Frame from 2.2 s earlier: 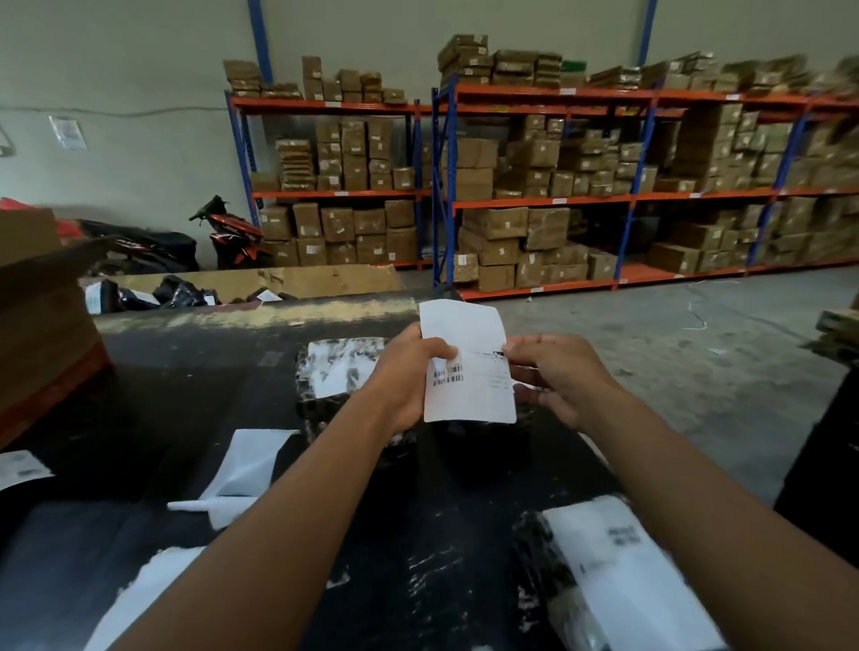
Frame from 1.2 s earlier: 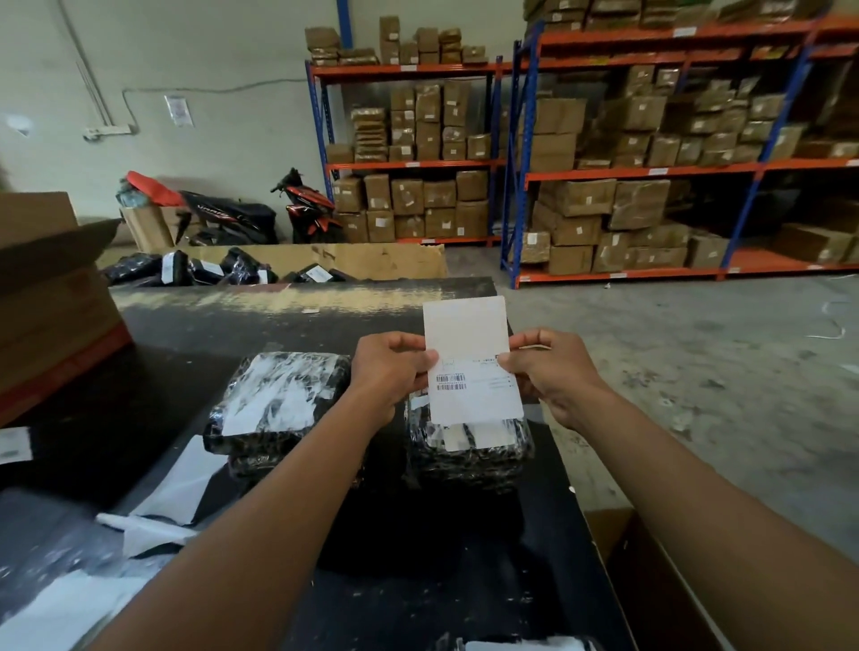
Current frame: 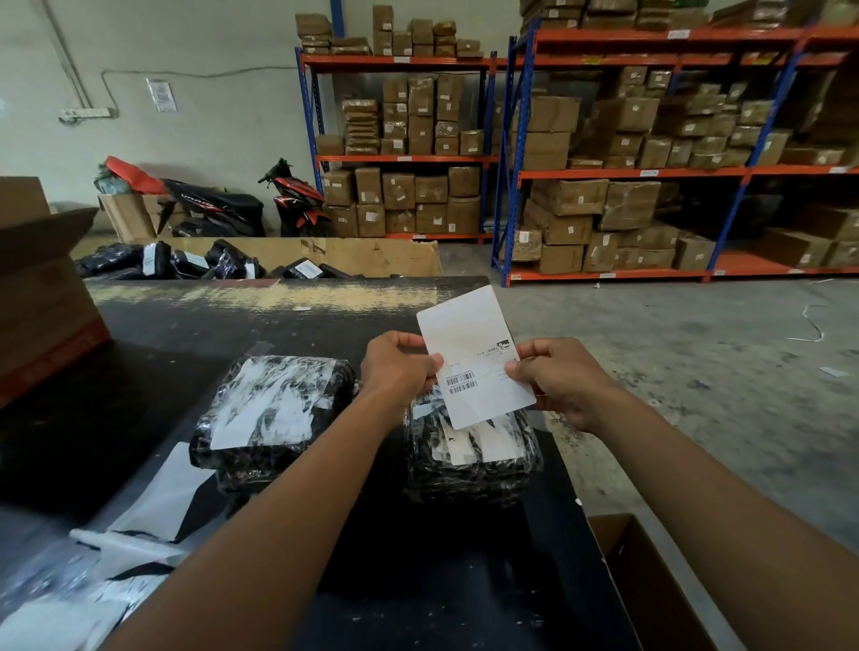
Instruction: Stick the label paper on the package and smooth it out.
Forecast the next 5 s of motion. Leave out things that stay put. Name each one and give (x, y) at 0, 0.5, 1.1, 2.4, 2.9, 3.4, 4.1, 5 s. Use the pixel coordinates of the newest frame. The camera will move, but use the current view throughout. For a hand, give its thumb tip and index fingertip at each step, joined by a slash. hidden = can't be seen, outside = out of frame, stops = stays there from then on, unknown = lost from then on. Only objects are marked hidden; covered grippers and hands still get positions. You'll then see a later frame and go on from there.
white barcode shipping label: (474, 357) (486, 399) (481, 377) (474, 405) (475, 412) (476, 414) stops
left hand: (439, 360)/(419, 348) (476, 361)/(481, 339) (448, 371)/(447, 371) (437, 399)/(425, 393) (440, 402)/(425, 400) (438, 400)/(425, 405) (461, 410)/(467, 382) (457, 409)/(466, 384)
right hand: (507, 368)/(502, 364) (500, 362)/(508, 339) (513, 364)/(511, 356) (506, 401)/(528, 386) (494, 397)/(518, 396) (504, 403)/(511, 398) (491, 384)/(484, 362) (481, 384)/(468, 367)

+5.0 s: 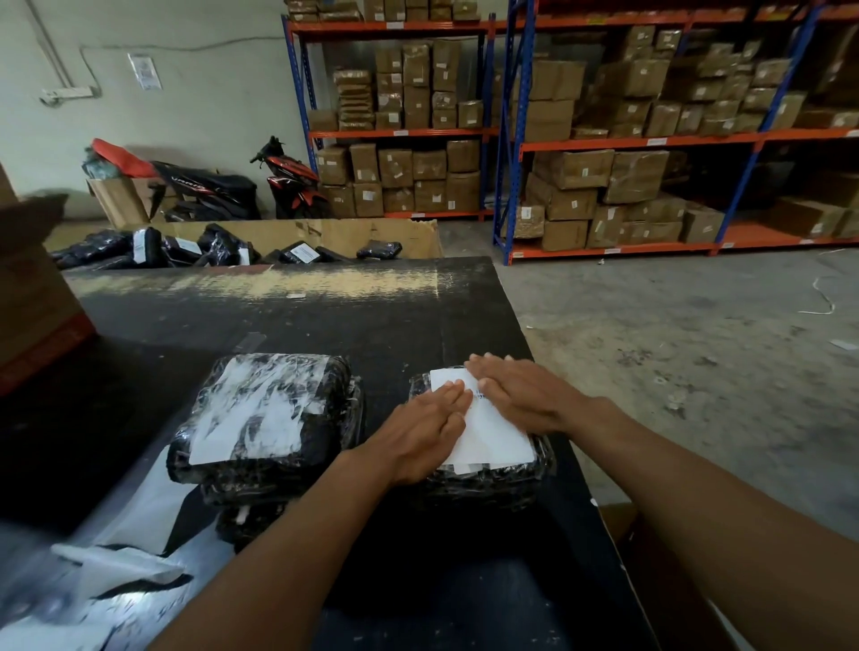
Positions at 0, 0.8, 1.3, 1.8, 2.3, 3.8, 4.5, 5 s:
left hand: (461, 408)/(470, 379) (463, 414)/(469, 380) (468, 412)/(468, 380) (466, 416)/(470, 382) (465, 418)/(467, 383) (466, 420)/(478, 390) (447, 394)/(445, 379) (430, 365)/(409, 379)
right hand: (487, 379)/(472, 360) (506, 420)/(494, 387) (531, 445)/(519, 400) (546, 494)/(537, 432) (531, 452)/(517, 404) (513, 445)/(497, 404) stops

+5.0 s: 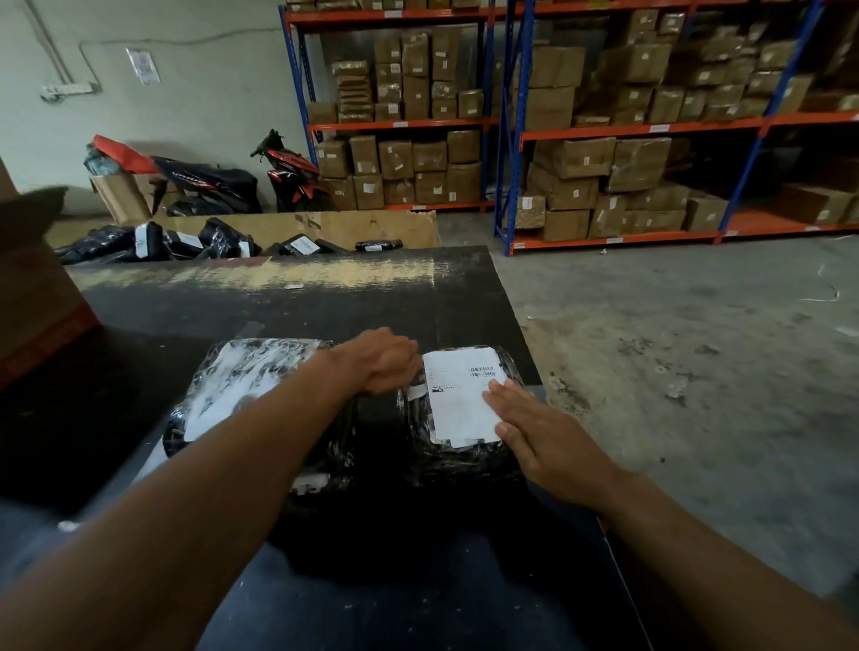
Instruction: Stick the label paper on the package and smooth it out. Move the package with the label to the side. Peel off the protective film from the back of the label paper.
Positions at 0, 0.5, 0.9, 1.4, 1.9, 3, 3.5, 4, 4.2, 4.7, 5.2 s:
white barcode shipping label: (464, 395) (463, 398) (468, 395) (469, 398) (469, 380) outside outside outside stops
black plastic-wrapped package: (464, 407) (464, 407) (468, 407) (466, 407) (468, 390) outside outside outside stops
left hand: (418, 348)/(399, 363) (429, 374)/(417, 380) (443, 388)/(416, 356) (443, 394)/(433, 370) (440, 382)/(429, 358) outside outside outside outside outside outside
right hand: (497, 424)/(483, 389) (495, 422)/(481, 387) (492, 401)/(497, 380) (481, 379)/(503, 384) (493, 368)/(499, 358) outside outside outside outside outside outside

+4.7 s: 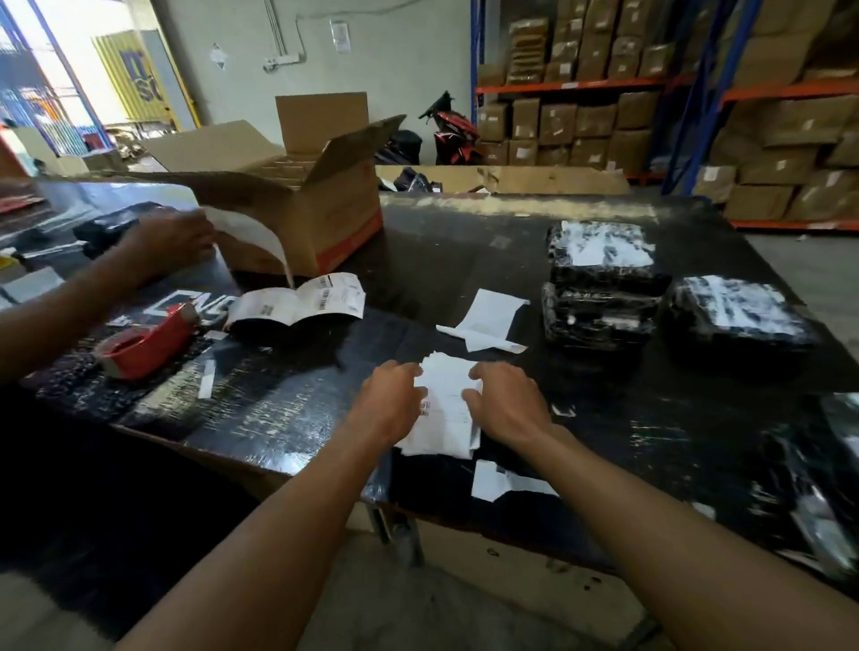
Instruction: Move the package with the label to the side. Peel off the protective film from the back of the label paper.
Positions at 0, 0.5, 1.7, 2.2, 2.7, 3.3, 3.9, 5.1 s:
white barcode shipping label: (442, 404) (443, 408) (660, 311) (658, 312) (665, 305) (670, 320) (667, 336) (674, 336)
left hand: (421, 387)/(417, 374) (416, 402)/(422, 400) (622, 308)/(605, 292) (617, 282)/(610, 274) (624, 294)/(616, 289) (618, 275)/(607, 293) (638, 332)/(636, 331) (642, 331)/(648, 333)
right hand: (469, 388)/(473, 378) (458, 406)/(460, 408) (716, 301)/(718, 298) (705, 330)/(707, 319) (710, 331)/(714, 322) (693, 337)/(695, 333) (662, 361)/(665, 315) (707, 323)/(707, 328)

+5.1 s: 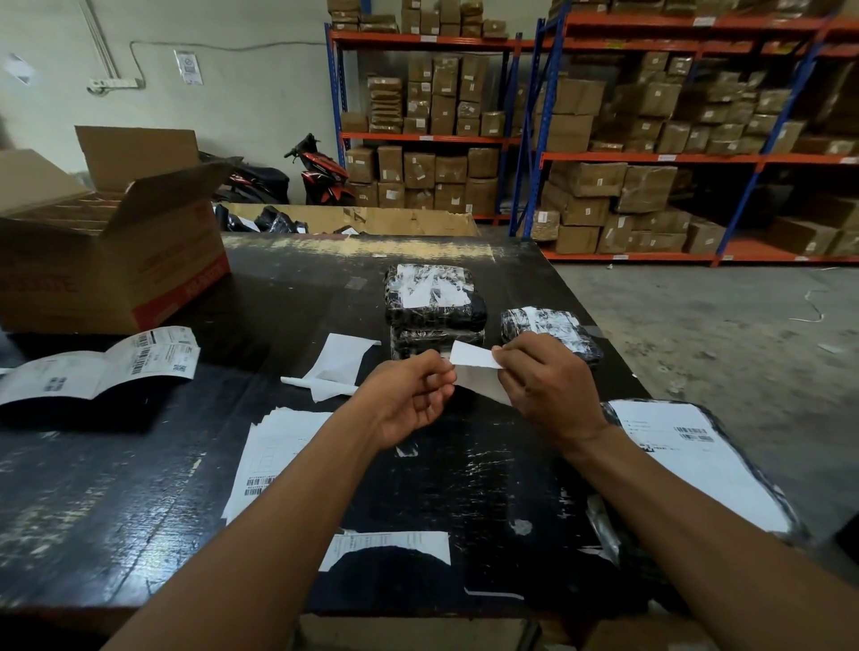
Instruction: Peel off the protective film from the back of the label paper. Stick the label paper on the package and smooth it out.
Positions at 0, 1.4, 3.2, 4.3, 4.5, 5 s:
white barcode shipping label: (478, 369) (432, 356) (418, 372) (480, 319) (533, 312) (606, 280)
curled white backing film strip: hidden hidden (351, 392) (327, 401) stops
left hand: (452, 367)/(457, 369) (425, 362)/(429, 364) (345, 380)/(336, 384) (464, 289)/(474, 263) (519, 280)/(528, 258) (570, 275)/(570, 272)
right hand: (501, 355)/(504, 358) (481, 354)/(471, 363) (457, 354)/(442, 359) (537, 303)/(530, 300) (576, 296)/(569, 301) (633, 276)/(635, 274)

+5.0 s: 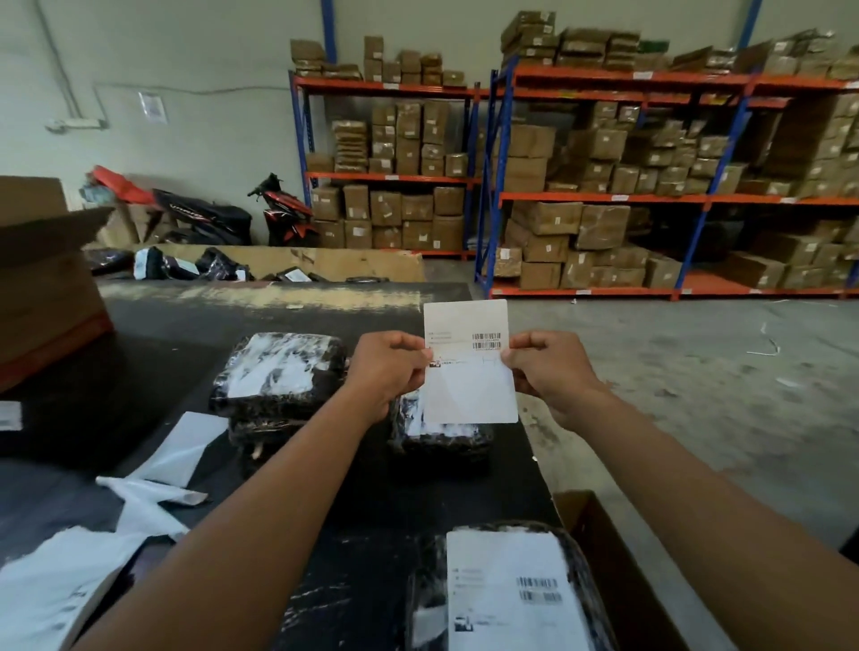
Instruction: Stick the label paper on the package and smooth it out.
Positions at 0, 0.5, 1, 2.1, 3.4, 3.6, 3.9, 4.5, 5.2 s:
white barcode shipping label: (470, 361) (449, 383) (452, 388) (442, 401) stops
left hand: (429, 354)/(427, 352) (416, 368)/(404, 362) (425, 372)/(394, 364) (410, 392)/(396, 382) (429, 398)/(427, 378) (427, 400)/(426, 379) (423, 399)/(427, 379) stops
right hand: (503, 354)/(501, 354) (476, 371)/(489, 358) (478, 379)/(497, 367) (471, 397)/(484, 384) (473, 382)/(470, 387) (453, 381)/(450, 368) (454, 383)/(446, 372) (444, 380)/(438, 370) (482, 405)/(474, 387)

